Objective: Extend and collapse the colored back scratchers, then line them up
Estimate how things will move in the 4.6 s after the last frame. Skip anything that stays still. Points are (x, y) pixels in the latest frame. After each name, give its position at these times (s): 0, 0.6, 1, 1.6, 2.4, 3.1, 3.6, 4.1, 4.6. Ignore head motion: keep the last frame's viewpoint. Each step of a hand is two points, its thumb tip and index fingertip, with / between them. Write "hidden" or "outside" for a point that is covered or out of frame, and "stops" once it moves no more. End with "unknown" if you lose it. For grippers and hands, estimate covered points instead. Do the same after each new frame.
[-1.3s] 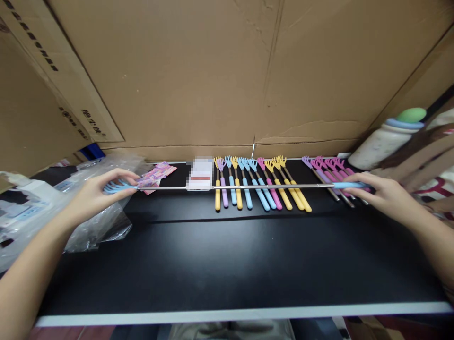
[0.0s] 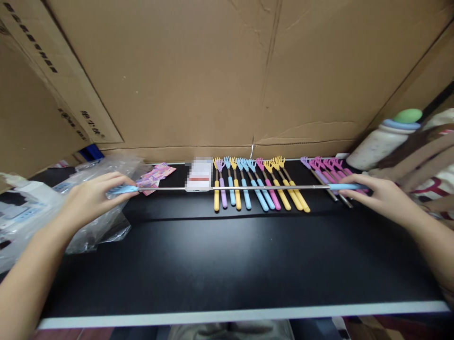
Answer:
light blue telescopic back scratcher: (238, 188) (238, 191) (238, 195) (242, 183) (242, 184) (243, 199) (238, 218) (243, 209) (243, 204)
left hand: (136, 192)/(134, 188) (138, 196)/(136, 191) (140, 203)/(138, 198) (127, 186)/(121, 183) (125, 174)/(121, 178) (167, 191)/(161, 187) (200, 222)/(198, 214) (208, 212)/(208, 205) (218, 202)/(214, 202)
right hand: (340, 193)/(337, 187) (340, 194)/(337, 190) (337, 197)/(337, 194) (365, 178)/(367, 177) (365, 178)/(370, 183) (326, 200)/(313, 202) (279, 220)/(264, 216) (277, 216)/(264, 208) (259, 206)/(254, 203)

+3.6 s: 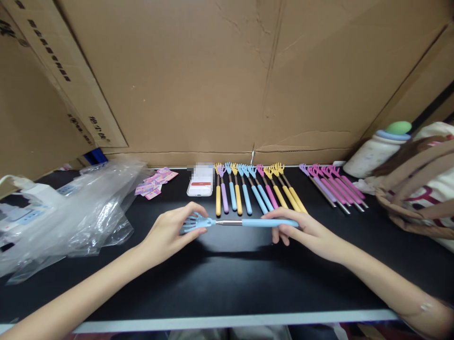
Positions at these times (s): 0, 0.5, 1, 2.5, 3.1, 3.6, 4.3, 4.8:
light blue telescopic back scratcher: (240, 223) (244, 215) (244, 210) (249, 226) stops
left hand: (202, 226)/(201, 219) (210, 217)/(210, 210) (220, 208)/(216, 207) (210, 215)/(215, 217) (209, 217)/(212, 219) (209, 218)/(212, 218) (209, 220)/(211, 219) (210, 239)/(214, 220)
right hand: (280, 226)/(265, 221) (277, 221)/(264, 214) (259, 212)/(255, 208) (257, 230)/(258, 226) (260, 229)/(257, 224) (259, 231)/(258, 226) stops

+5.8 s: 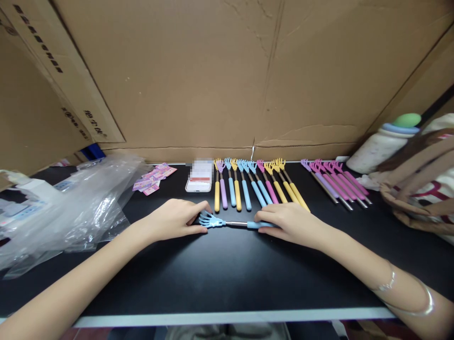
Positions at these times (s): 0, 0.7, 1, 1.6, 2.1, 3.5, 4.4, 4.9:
light blue telescopic back scratcher: (249, 225) (250, 225) (250, 226) (253, 214) (313, 175) (302, 185) stops
purple back scratcher with metal shaft: (320, 180) (320, 180) (320, 180) (320, 180) (320, 180) (318, 179) (301, 159) (231, 212)
purple handle sleeve: (323, 184) (323, 184) (323, 184) (323, 184) hidden (320, 185) (310, 168) (254, 217)
left hand: (208, 228)/(210, 215) (207, 229)/(209, 217) (208, 229)/(212, 215) (201, 228)/(201, 215) (199, 217)/(202, 212) (200, 216)/(203, 210) (200, 216)/(206, 211) (210, 212)/(215, 209)
right hand: (260, 228)/(260, 226) (259, 230)/(259, 225) (258, 230)/(255, 225) (263, 218)/(262, 215) (310, 179)/(314, 178) (317, 185)/(319, 181) (304, 171)/(301, 164) (263, 221)/(249, 220)

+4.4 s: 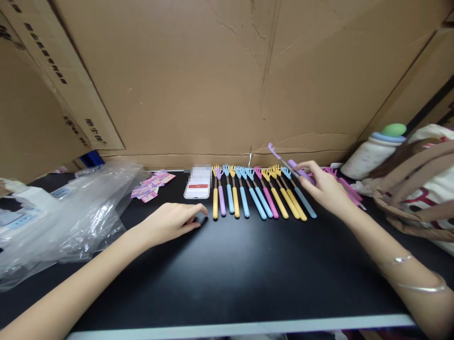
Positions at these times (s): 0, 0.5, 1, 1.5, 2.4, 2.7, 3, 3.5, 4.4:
purple back scratcher with metal shaft: (295, 167) (229, 219) (227, 231) (229, 238) (225, 241) (225, 241) (222, 237) (217, 223) (217, 210)
purple handle sleeve: (304, 175) (252, 224) (252, 229) (261, 222) (258, 231) (259, 230) (265, 221) (269, 218) (271, 212)
left hand: (198, 223)/(204, 217) (208, 219)/(213, 216) (210, 231)/(216, 227) (209, 246)/(208, 233) (210, 246)/(212, 239) (214, 241)/(213, 240) (208, 233)/(211, 233) (207, 223)/(210, 221) (206, 212)/(208, 207)
right hand: (299, 177)/(296, 171) (260, 228)/(247, 227) (258, 232)/(254, 233) (267, 224)/(258, 222) (263, 234)/(253, 228) (261, 231)/(254, 229) (268, 223)/(261, 222) (273, 220)/(263, 217) (274, 215)/(265, 211)

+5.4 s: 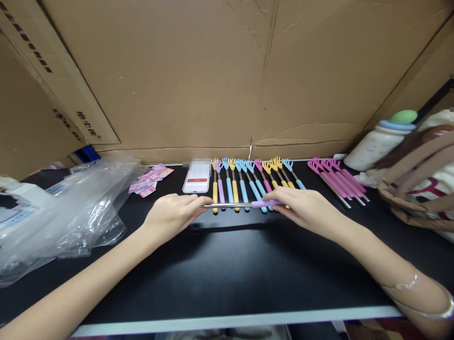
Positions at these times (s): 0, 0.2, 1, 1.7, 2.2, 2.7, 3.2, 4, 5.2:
purple handle sleeve: (270, 203) (270, 203) (271, 210) (274, 216) (275, 217) (277, 217) (277, 212) (274, 211) (272, 212)
left hand: (206, 207)/(207, 203) (205, 206)/(206, 202) (200, 204)/(208, 201) (205, 208)/(207, 205) (205, 213)/(209, 207) (206, 216)/(211, 212) (207, 214)/(212, 210) (205, 210)/(209, 204) (204, 209)/(211, 204)
right hand: (274, 206)/(264, 202) (274, 205)/(264, 201) (272, 209)/(263, 209) (269, 215)/(261, 213) (268, 223)/(259, 216) (270, 225)/(261, 218) (272, 217)/(262, 210) (269, 216)/(260, 206) (270, 214)/(258, 206)

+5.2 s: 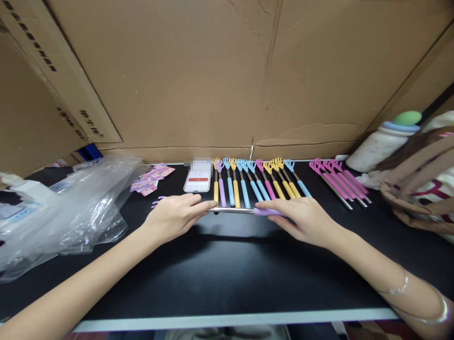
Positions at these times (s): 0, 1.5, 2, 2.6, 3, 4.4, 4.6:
purple handle sleeve: (273, 212) (269, 221) (269, 220) (278, 209) (273, 205) (270, 213) (270, 214)
left hand: (205, 209)/(212, 203) (209, 217)/(217, 209) (213, 218)/(218, 212) (199, 210)/(197, 209) (196, 203)/(192, 202) (204, 214)/(200, 215) (205, 215)/(198, 216)
right hand: (271, 214)/(258, 206) (261, 224)/(250, 217) (262, 224)/(251, 215) (275, 212)/(267, 206) (275, 208)/(278, 208) (266, 216)/(273, 217) (266, 217)/(273, 215)

